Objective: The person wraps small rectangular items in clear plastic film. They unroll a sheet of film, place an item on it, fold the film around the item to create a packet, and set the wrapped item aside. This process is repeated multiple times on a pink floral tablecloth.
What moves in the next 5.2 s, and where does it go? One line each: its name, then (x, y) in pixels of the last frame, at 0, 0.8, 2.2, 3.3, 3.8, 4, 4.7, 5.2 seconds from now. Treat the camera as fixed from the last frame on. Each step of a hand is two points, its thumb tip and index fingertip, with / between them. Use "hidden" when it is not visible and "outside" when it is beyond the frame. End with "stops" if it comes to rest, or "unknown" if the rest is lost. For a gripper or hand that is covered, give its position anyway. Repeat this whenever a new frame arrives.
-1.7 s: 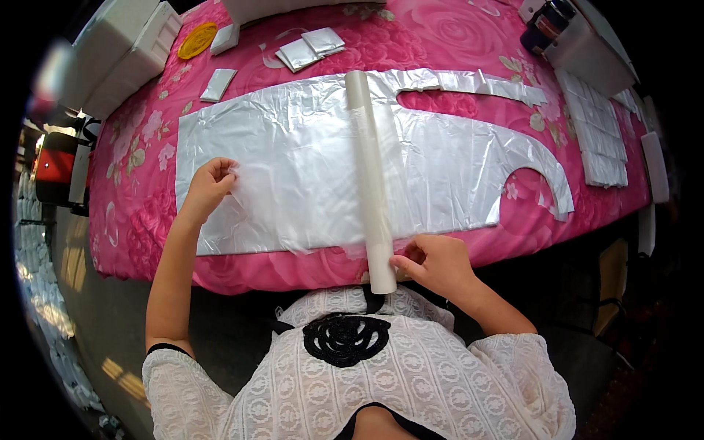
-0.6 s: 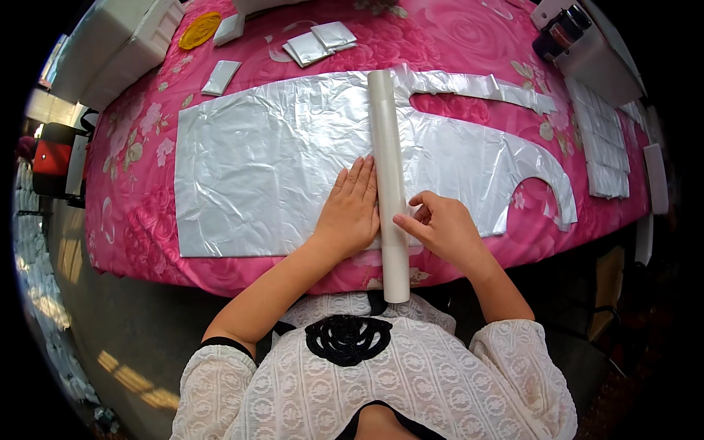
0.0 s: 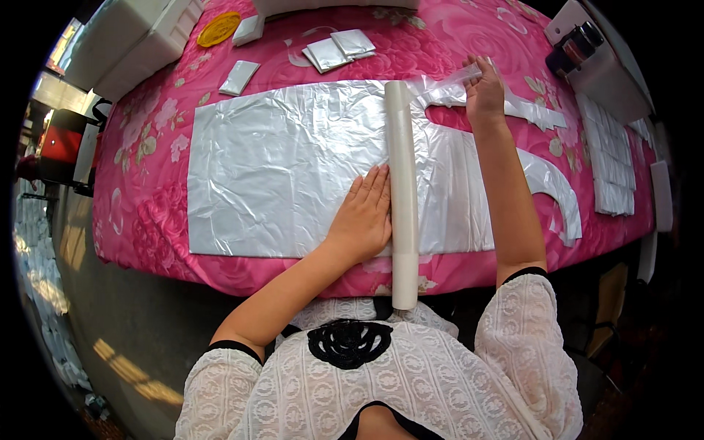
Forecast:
white plastic tube: (404, 194) (404, 194) (324, 194) (219, 189) (227, 177) (281, 139) (303, 159) (321, 173)
translucent plastic apron: (336, 173) (342, 166) (299, 173) (218, 184) (223, 161) (279, 128) (305, 142) (324, 150)
left hand: (387, 212)/(390, 175) (381, 132)/(349, 90) (193, 209)/(189, 186) (239, 281)/(216, 259) (232, 327)/(291, 284) (300, 288)/(296, 254) (321, 303)/(327, 270) (272, 289)/(340, 292)
right hand: (471, 55)/(466, 53) (333, 222)/(337, 124) (291, 294)/(268, 263) (202, 197)/(194, 164) (231, 173)/(198, 185) (266, 179)/(259, 166) (318, 247)/(305, 213) (331, 275)/(309, 248)

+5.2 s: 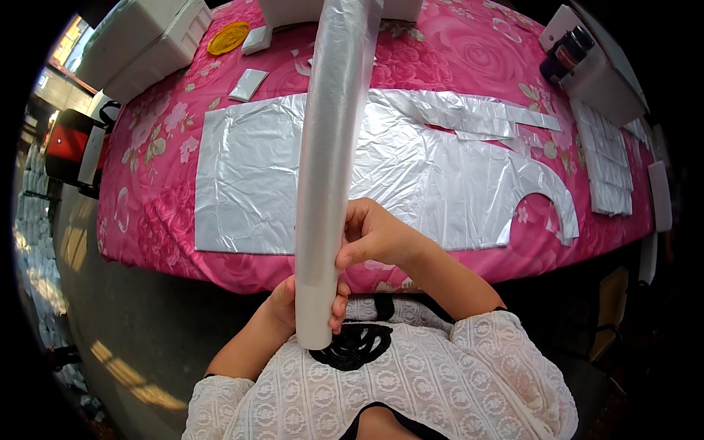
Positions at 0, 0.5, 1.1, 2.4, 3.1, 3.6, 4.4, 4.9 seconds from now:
white plastic tube: (326, 170) (330, 171) (346, 233) (326, 263) (351, 206) (365, 198) (419, 146) (377, 203)
translucent plastic apron: (329, 148) (334, 143) (373, 200) (403, 178) (373, 198) (375, 195) (376, 206) (380, 211)
left hand: (277, 279)/(342, 284) (315, 233)/(331, 235) (332, 282)/(323, 271) (302, 314)/(297, 301) (310, 197)/(325, 178) (362, 282)/(379, 238) (368, 298)/(389, 250) (369, 289)/(402, 255)
right hand: (335, 262)/(313, 239) (325, 263)/(329, 245) (324, 264)/(337, 241) (454, 111)/(457, 121) (380, 122)/(386, 125) (375, 127)/(383, 129) (447, 175)/(441, 142) (420, 202)/(392, 181)

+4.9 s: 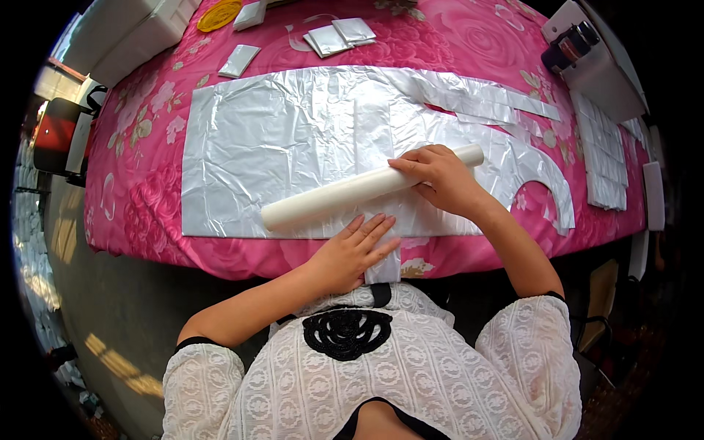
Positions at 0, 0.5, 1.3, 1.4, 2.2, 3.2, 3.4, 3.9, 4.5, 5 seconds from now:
white plastic tube: (374, 185) (366, 92) stops
translucent plastic apron: (376, 192) (377, 189) (382, 199) (382, 200) (377, 166) (380, 156) (379, 157) (376, 197) stops
left hand: (364, 273)/(399, 239) (365, 278)/(398, 254) (364, 255)/(379, 239) (364, 252)/(379, 235) (366, 192)/(361, 166) (368, 190)/(376, 169) (366, 193)/(375, 175) (362, 224)/(376, 209) (361, 225)/(372, 205) (356, 224)/(368, 207)
right hand: (419, 184)/(391, 162) (402, 103)/(384, 77) (402, 231)/(377, 212) (401, 230)/(377, 212) (392, 176)/(390, 182) (395, 178)/(388, 159) (406, 190)/(388, 168) (395, 206)/(380, 196) stops

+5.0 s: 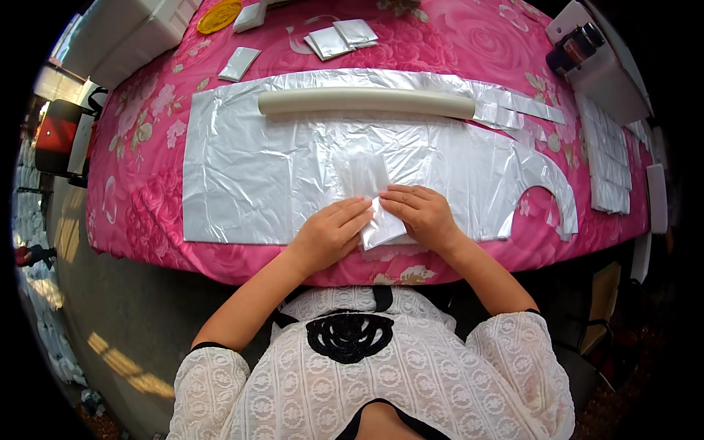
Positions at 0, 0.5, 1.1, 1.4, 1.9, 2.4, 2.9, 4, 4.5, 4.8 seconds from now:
translucent plastic apron: (374, 202) (374, 183) (383, 218) (377, 216) (373, 217) (374, 183) (376, 180) (376, 177) (377, 216) (378, 210)
left hand: (357, 230)/(369, 213) (350, 202)/(350, 165) (364, 256)/(372, 235) (362, 253)/(372, 242) (356, 248)/(367, 234) (363, 216)/(357, 180) (382, 243)/(379, 194) (362, 207)/(372, 181) (352, 239)/(369, 222) (354, 235)/(372, 219)
right hand: (399, 209)/(384, 201) (389, 173)/(390, 151) (400, 251)/(386, 228) (387, 241)/(376, 227) (392, 245)/(378, 234) (385, 201)/(388, 207) (384, 195)/(390, 207) (399, 209)/(382, 181) (398, 230)/(385, 219) (400, 223)/(383, 215)

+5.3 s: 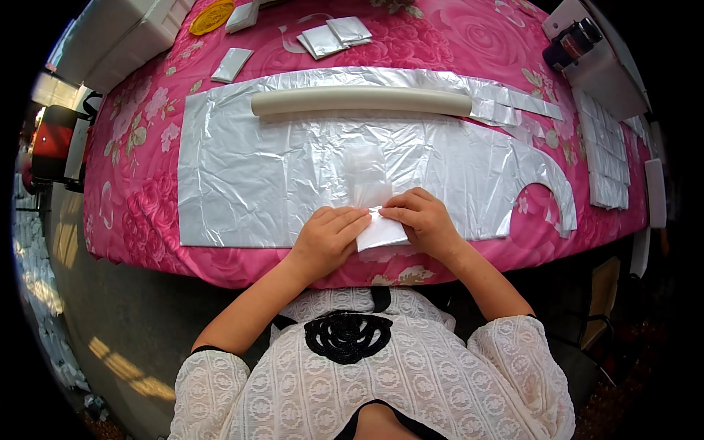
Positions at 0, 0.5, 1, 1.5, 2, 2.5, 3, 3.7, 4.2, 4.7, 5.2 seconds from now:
white plastic tube: (363, 99) (363, 99) (363, 99) (363, 99) (363, 99) (363, 99) (363, 99) (376, 110) (376, 171) (394, 180) (395, 181)
translucent plastic apron: (375, 209) (375, 212) (365, 176) (371, 177) (374, 177) (309, 238) (298, 205) (365, 17) stops
left hand: (354, 236)/(367, 218) (354, 233)/(368, 217) (355, 196)/(342, 167) (386, 203)/(372, 150) (379, 207)/(358, 154) (297, 287)/(308, 288) (291, 275)/(290, 260) (314, 256)/(317, 236) (402, 217)/(395, 170) (409, 230)/(417, 187) (412, 227)/(415, 185)
right hand: (398, 222)/(384, 211) (395, 221)/(380, 211) (381, 179)/(386, 187) (381, 177)/(387, 190) (394, 193)/(396, 172) (285, 254)/(277, 218) (314, 196)/(313, 186) (422, 135)/(421, 104) (421, 194)/(421, 162) (535, 161)/(538, 153) (525, 169)/(524, 167)

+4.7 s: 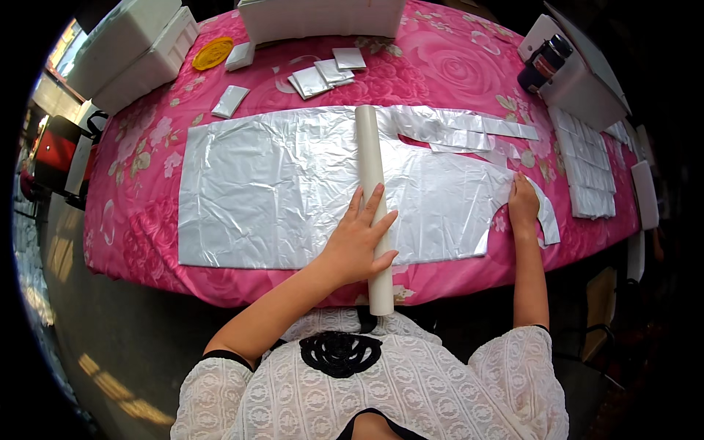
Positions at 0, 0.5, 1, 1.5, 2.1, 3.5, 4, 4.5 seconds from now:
translucent plastic apron: (357, 189) (357, 189) (344, 216) (307, 200) (290, 197) (307, 194) (316, 186) (317, 181)
left hand: (390, 253)/(396, 214) (392, 250)/(394, 212) (315, 221)/(319, 219) (248, 234)/(241, 218) (179, 188)/(182, 178) (362, 224)/(360, 189) (361, 202)/(333, 156) (284, 151)/(262, 126)
right hand: (513, 182)/(516, 174) (499, 190)/(499, 188) (380, 281)/(373, 252) (366, 291)/(391, 279) (378, 288)/(394, 279) (387, 110)/(384, 114) (336, 194)/(332, 128) (357, 181)/(394, 109)

